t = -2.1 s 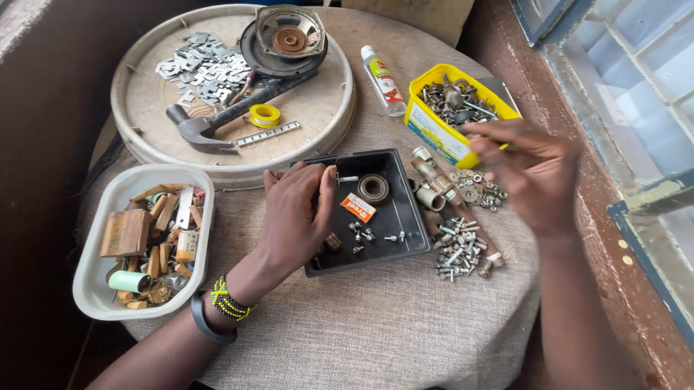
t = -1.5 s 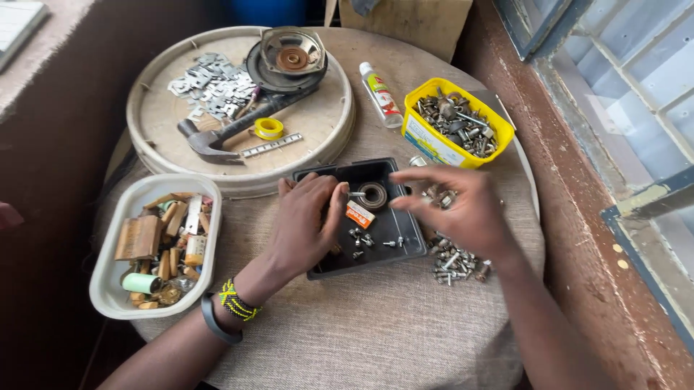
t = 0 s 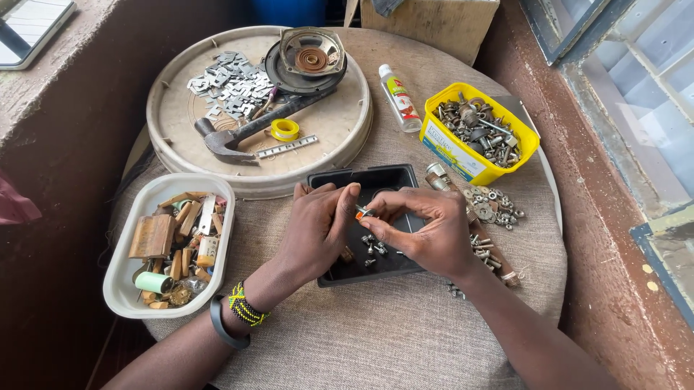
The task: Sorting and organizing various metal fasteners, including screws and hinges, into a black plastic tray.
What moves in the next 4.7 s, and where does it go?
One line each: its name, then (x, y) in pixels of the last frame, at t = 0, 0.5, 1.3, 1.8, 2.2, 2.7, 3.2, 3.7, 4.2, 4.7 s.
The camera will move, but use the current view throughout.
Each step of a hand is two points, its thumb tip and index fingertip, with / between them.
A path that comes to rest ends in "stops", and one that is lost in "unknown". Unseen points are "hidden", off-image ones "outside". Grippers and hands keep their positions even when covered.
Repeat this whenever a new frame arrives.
long silver bolt: (361, 209) (356, 204) (375, 195) (432, 236) (474, 267) hidden hidden hidden hidden hidden
small metal washer: (368, 213) (383, 215) (499, 198) hidden hidden hidden hidden hidden hidden hidden
left hand: (353, 184)/(351, 225) (343, 185)/(332, 230) (368, 203)/(364, 211) (392, 247)/(389, 250) (368, 214)/(388, 216) (348, 192)/(362, 209) (348, 187)/(358, 204) (368, 194)/(367, 194) (373, 198)/(374, 187) (366, 198)/(371, 192)
right hand: (366, 218)/(366, 209) (379, 218)/(379, 206) (510, 198)/(509, 190) (410, 246)/(396, 235) (487, 274)/(477, 264) (467, 248)/(463, 237) (364, 243)/(370, 239) (383, 202)/(380, 179) (376, 189)/(374, 173) (371, 196)/(375, 188)

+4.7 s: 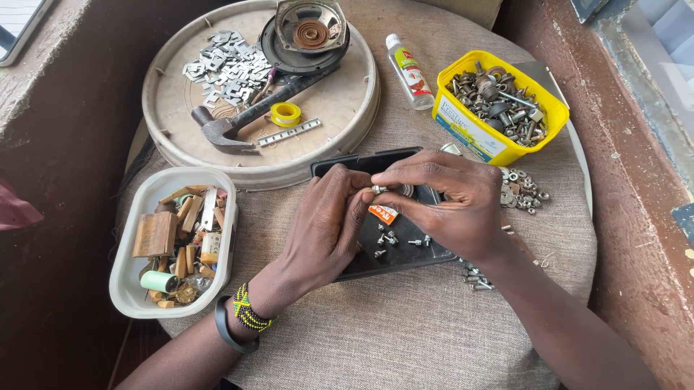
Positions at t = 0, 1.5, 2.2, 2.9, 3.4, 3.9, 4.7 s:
left hand: (370, 192)/(375, 184) (354, 181)/(367, 187) (354, 179)/(362, 209) stops
right hand: (374, 190)/(378, 182) (375, 192)/(373, 179) (372, 194)/(370, 187) (370, 201)/(366, 187) (367, 200)/(367, 183) (364, 199)/(367, 177) (368, 196)/(372, 168)

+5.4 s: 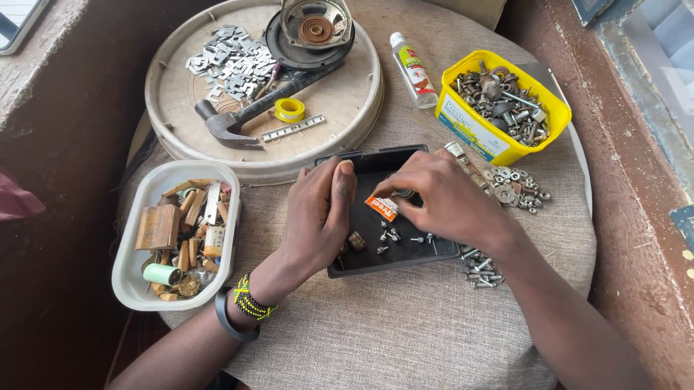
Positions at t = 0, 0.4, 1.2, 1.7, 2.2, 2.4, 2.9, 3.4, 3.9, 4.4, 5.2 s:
short silver screw: hidden hidden hidden (385, 170) (377, 177) (377, 176) (377, 175) (378, 185) (374, 193) stops
small silver nut: hidden hidden hidden (386, 170) (379, 177) (379, 176) (379, 175) hidden hidden hidden (381, 193)
left hand: (341, 163)/(353, 197) (350, 171)/(356, 202) (372, 186)/(367, 189) (378, 179)/(371, 165) (380, 182)/(365, 177) (380, 180)/(365, 173) (372, 178)/(369, 168) (370, 183)/(369, 183) (367, 183)/(363, 204) (370, 183)/(373, 201) (369, 184)/(378, 199)
right hand: (398, 197)/(379, 194) (394, 214)/(388, 218) (387, 196)/(378, 194) (391, 167)/(384, 158) (381, 186)/(367, 168) (382, 184)/(373, 165) (375, 187)/(374, 168) (375, 195)/(374, 179) (374, 198)/(373, 189) (379, 195)/(379, 188) (380, 196)/(380, 187)

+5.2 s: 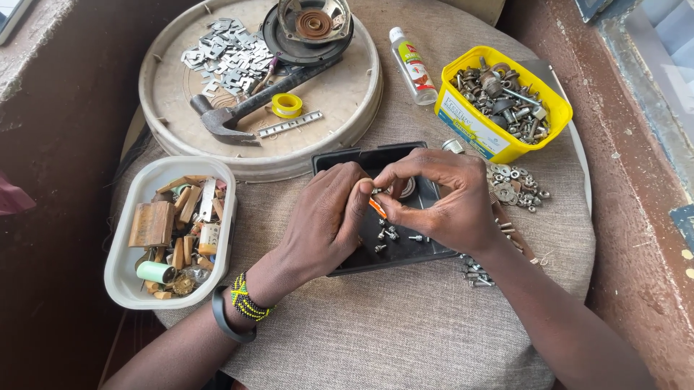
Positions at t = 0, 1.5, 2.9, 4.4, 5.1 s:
left hand: (366, 182)/(375, 197) (363, 175)/(362, 205) (365, 174)/(361, 208) stops
right hand: (378, 194)/(378, 185) (367, 203)/(367, 183) (364, 199)/(373, 192) (365, 205)/(365, 177) (368, 201)/(371, 189)

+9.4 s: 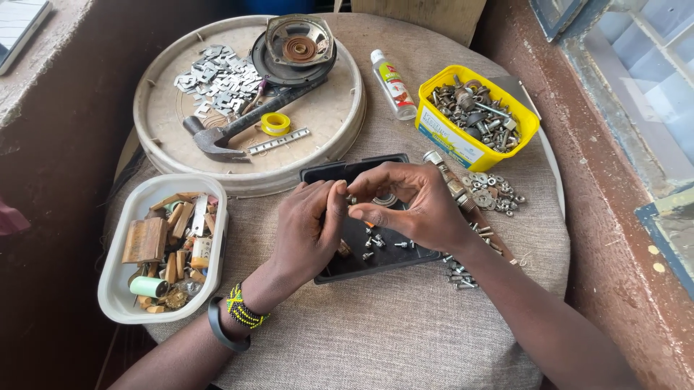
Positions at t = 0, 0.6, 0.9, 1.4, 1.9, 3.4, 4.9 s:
left hand: (340, 184)/(343, 218) (342, 186)/(343, 218) (343, 185)/(344, 217) (341, 183)/(342, 219) (350, 186)/(346, 202) (361, 216)/(358, 235) (320, 181)/(329, 213)
right hand: (351, 212)/(348, 193) (355, 212)/(350, 189) (354, 209)/(352, 189) (359, 206)/(360, 190) (481, 171)/(472, 166) (480, 227)/(466, 216) (384, 175)/(372, 171)

